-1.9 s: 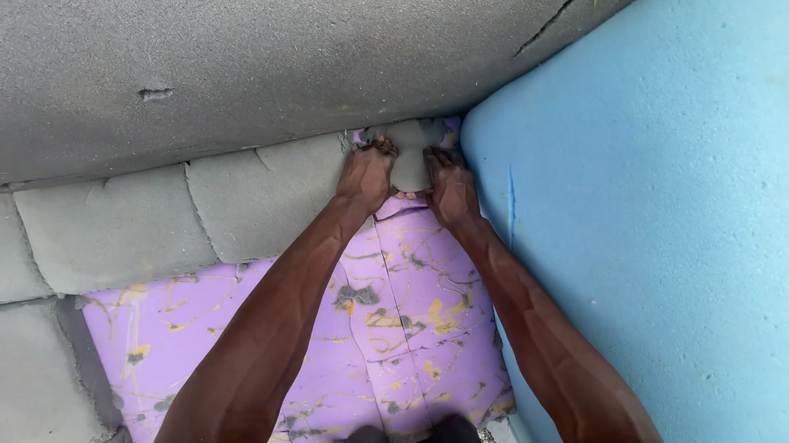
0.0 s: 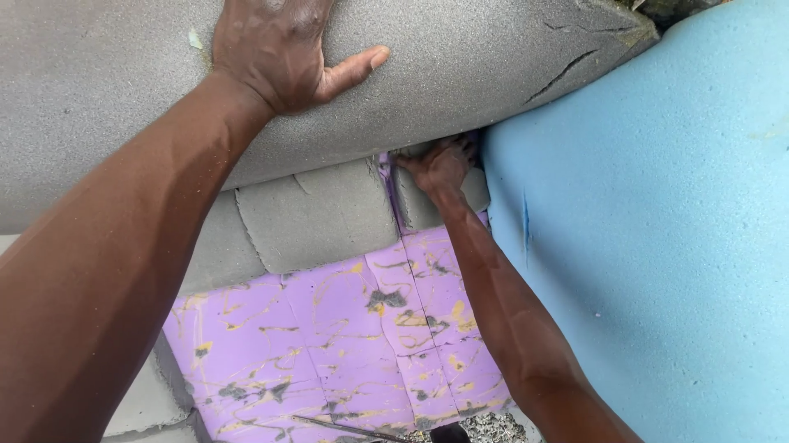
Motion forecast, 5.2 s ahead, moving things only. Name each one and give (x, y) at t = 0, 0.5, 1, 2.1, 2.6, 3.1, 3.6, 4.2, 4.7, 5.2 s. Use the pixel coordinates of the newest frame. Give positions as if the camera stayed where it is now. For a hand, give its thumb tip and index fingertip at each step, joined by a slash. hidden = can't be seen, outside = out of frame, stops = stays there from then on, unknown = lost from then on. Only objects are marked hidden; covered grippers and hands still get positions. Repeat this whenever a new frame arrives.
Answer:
small grey foam slab: (438, 191) (433, 182) (431, 178) (411, 180) (352, 336) (365, 340) stops
small grey foam scrap: hidden hidden hidden (490, 189) (490, 189) (492, 184) (489, 187) (485, 171) (457, 238) (422, 269)
right hand: (388, 158)/(461, 135) (400, 164)/(440, 159) (397, 222)/(452, 150) (415, 216)/(443, 186) (367, 356)/(391, 315) (446, 212)/(468, 172) (453, 180)/(468, 154) (462, 173)/(457, 172) (448, 236)/(439, 224) (404, 274)/(409, 253)

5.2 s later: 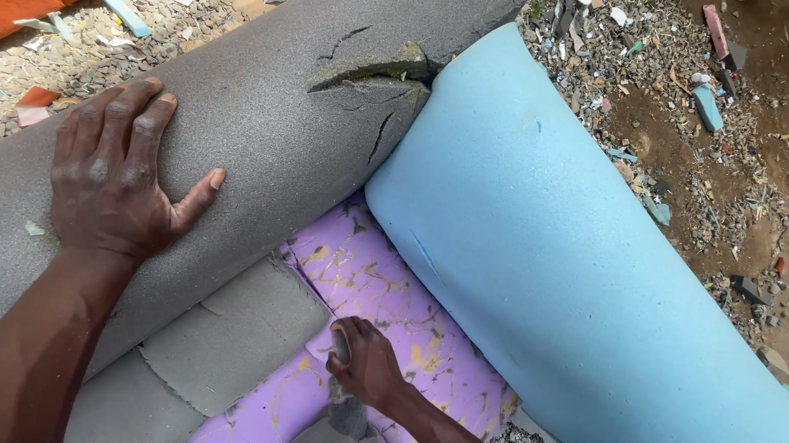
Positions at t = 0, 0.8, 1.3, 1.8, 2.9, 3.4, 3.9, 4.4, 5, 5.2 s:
small grey foam scrap: (340, 346) (288, 282) outside hidden hidden hidden hidden hidden hidden hidden
large grey foam slab: (234, 335) (234, 335) (234, 335) (234, 335) (239, 318) (239, 324) (246, 334) (229, 336) (218, 378) (229, 381)
right hand: (334, 356)/(333, 333) (302, 284)/(294, 262) (443, 437)/(432, 422) outside (247, 310)/(273, 258) (256, 328)/(264, 306) (262, 349)/(269, 326) (277, 354)/(277, 318) (300, 381)/(285, 372) (296, 390)/(282, 384)

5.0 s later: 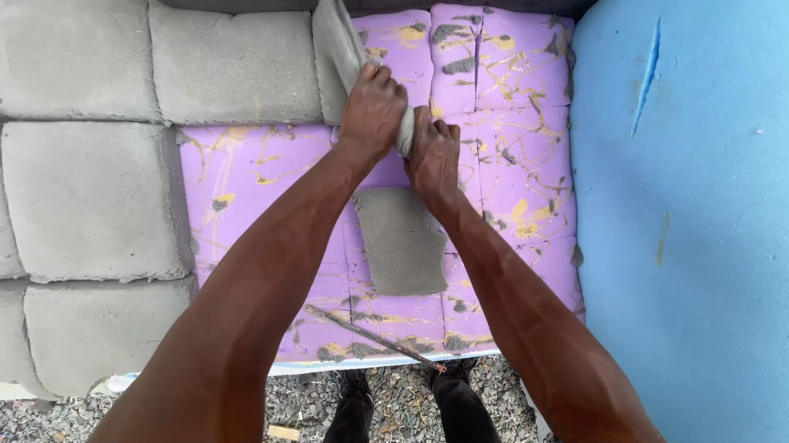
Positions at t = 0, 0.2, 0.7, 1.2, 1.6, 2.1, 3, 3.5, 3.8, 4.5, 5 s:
large grey foam slab: (357, 80) (365, 89) (374, 116) (375, 147) (384, 250) (383, 218) (549, 429) stops
left hand: (397, 108)/(389, 103) (375, 146)/(398, 95) (345, 98)/(362, 66) (349, 121)/(343, 104) (329, 244)/(334, 212) (344, 348)/(316, 323) (338, 361)/(331, 334) (397, 101)/(420, 24) (398, 83)/(426, 19) (415, 61)/(412, 70) (427, 51)/(426, 47)
right hand: (411, 150)/(411, 122) (411, 145)/(406, 124) (423, 135)/(406, 131) (412, 171)/(404, 142) (430, 291)/(426, 250) (394, 286)/(405, 254) outside (435, 88)/(443, 30) (439, 59)/outside (430, 92)/(442, 84) (443, 65)/(438, 17)

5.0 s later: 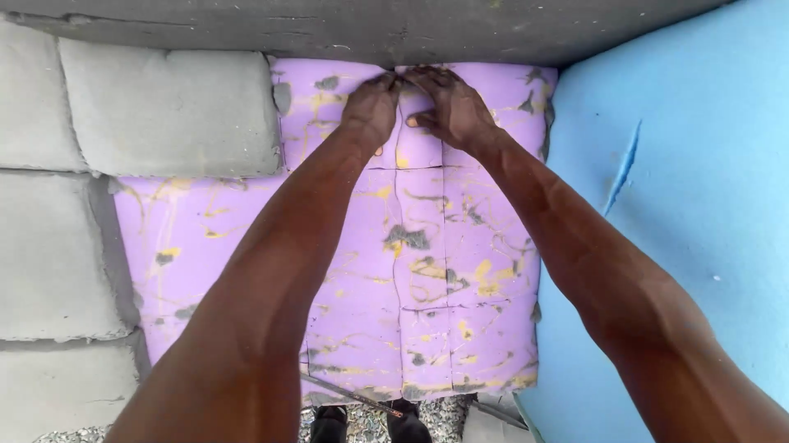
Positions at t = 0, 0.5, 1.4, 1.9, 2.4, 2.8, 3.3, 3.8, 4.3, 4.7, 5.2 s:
left hand: (401, 90)/(401, 81) (434, 111)/(450, 71) (428, 104)/(433, 91) (372, 142)/(376, 85) (336, 157)/(313, 74) (334, 130)/(322, 84) (329, 114)/(324, 89) (324, 284)/(276, 244) (254, 320)/(193, 308) (237, 328)/(179, 318) (223, 330)/(173, 314)
right hand: (414, 122)/(411, 70) (464, 134)/(464, 61) (453, 115)/(472, 105) (404, 146)/(384, 84) (351, 160)/(324, 70) (361, 145)/(337, 77) (361, 161)/(337, 80) (360, 273)/(380, 228) (355, 276)/(379, 229) (351, 282)/(371, 235) (354, 274)/(375, 225)

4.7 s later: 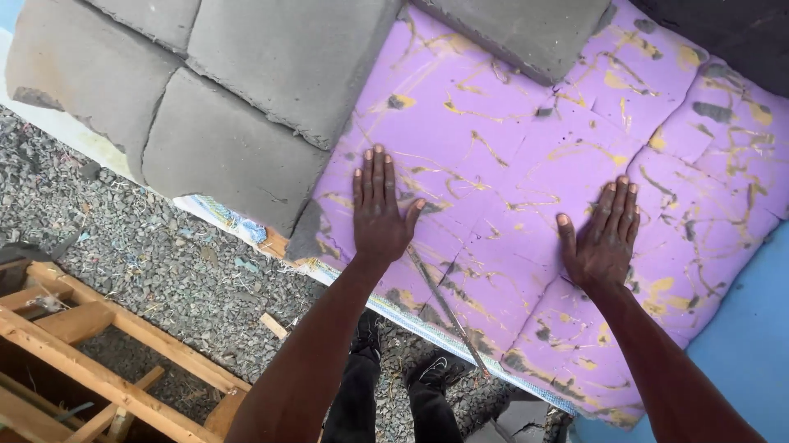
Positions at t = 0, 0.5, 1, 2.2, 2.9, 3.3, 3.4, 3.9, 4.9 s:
rectangular grey foam slab: (524, 31) (524, 31) (524, 31) (526, 23) (532, 6) (524, 2) outside (512, 18) (512, 24)
left hand: (428, 201)/(390, 158) (419, 194)/(384, 152) (441, 29)/outside outside (486, 20)/outside (488, 14)/outside (490, 18)/outside (488, 12)/outside (494, 11)/outside
right hand: (558, 220)/(612, 186) (554, 217)/(604, 183) (392, 109)/(405, 145) (391, 110)/(404, 139) (390, 106)/(403, 135) (470, 22)/outside (476, 23)/outside (483, 37)/outside (489, 51)/outside

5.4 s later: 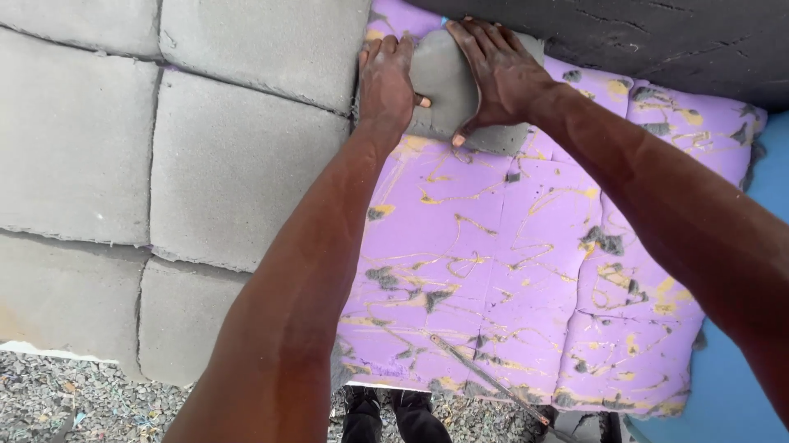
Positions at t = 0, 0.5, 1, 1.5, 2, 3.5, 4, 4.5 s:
rectangular grey foam slab: (449, 89) (456, 90) (445, 98) (483, 319) outside hidden hidden hidden
left hand: (419, 86)/(405, 32) (411, 89)/(416, 47) (398, 139)/(390, 77) (421, 376)/(436, 279) (374, 414)/(366, 370) (397, 70)/(405, 29) (402, 99)/(390, 44) (403, 102)/(393, 61)
right hand: (451, 147)/(446, 21) (441, 131)/(475, 79) (455, 126)/(462, 84) (487, 357)/(492, 311) outside (414, 97)/(412, 24) (403, 78)/(408, 19) (398, 70)/(412, 48)

